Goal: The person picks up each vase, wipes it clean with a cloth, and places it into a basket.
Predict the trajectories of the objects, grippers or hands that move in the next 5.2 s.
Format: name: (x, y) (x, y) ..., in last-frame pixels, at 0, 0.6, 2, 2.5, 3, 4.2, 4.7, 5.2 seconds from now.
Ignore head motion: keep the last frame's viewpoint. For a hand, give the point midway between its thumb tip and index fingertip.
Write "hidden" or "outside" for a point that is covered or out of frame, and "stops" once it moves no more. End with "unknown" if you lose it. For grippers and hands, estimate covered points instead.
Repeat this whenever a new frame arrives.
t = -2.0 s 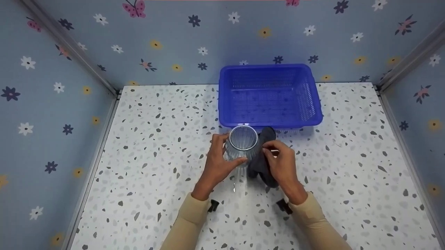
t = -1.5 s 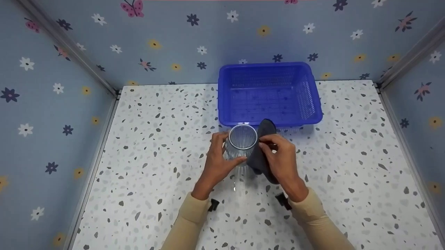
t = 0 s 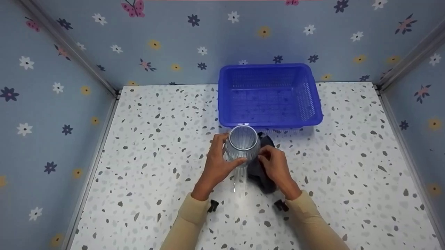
dark grey cloth: (260, 167) (262, 154) (260, 166) (262, 160) (262, 152) (262, 157) (260, 167) (261, 161)
right hand: (254, 151) (257, 141) (254, 152) (258, 145) (255, 137) (257, 144) (253, 151) (257, 146)

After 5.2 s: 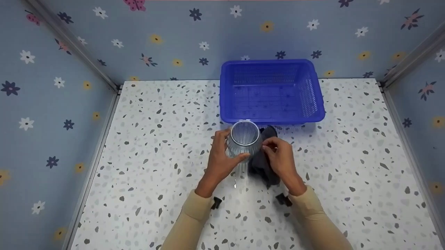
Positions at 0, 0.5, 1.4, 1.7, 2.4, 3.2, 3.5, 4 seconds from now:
dark grey cloth: (262, 158) (263, 148) (262, 148) (262, 148) (262, 149) (262, 150) (262, 151) (261, 161)

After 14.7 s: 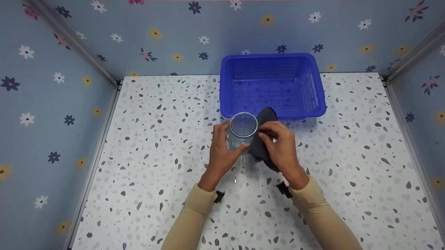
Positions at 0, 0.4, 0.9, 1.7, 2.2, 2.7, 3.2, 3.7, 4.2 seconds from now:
dark grey cloth: (261, 140) (261, 142) (260, 151) (261, 149) (261, 140) (261, 141) (259, 145) (259, 143) (259, 140)
right hand: (253, 127) (256, 129) (255, 138) (256, 135) (255, 126) (254, 129) (252, 133) (253, 131) (252, 129)

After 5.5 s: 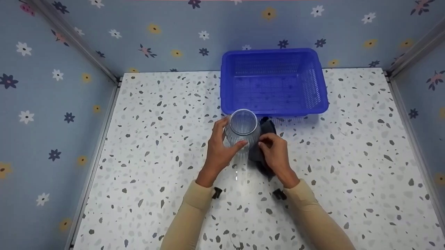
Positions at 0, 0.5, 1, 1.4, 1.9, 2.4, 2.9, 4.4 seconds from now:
dark grey cloth: (261, 150) (261, 142) (261, 138) (262, 138) (261, 147) (260, 151) (262, 143) (262, 142)
right hand: (254, 138) (258, 130) (255, 125) (255, 126) (256, 134) (254, 138) (258, 131) (257, 132)

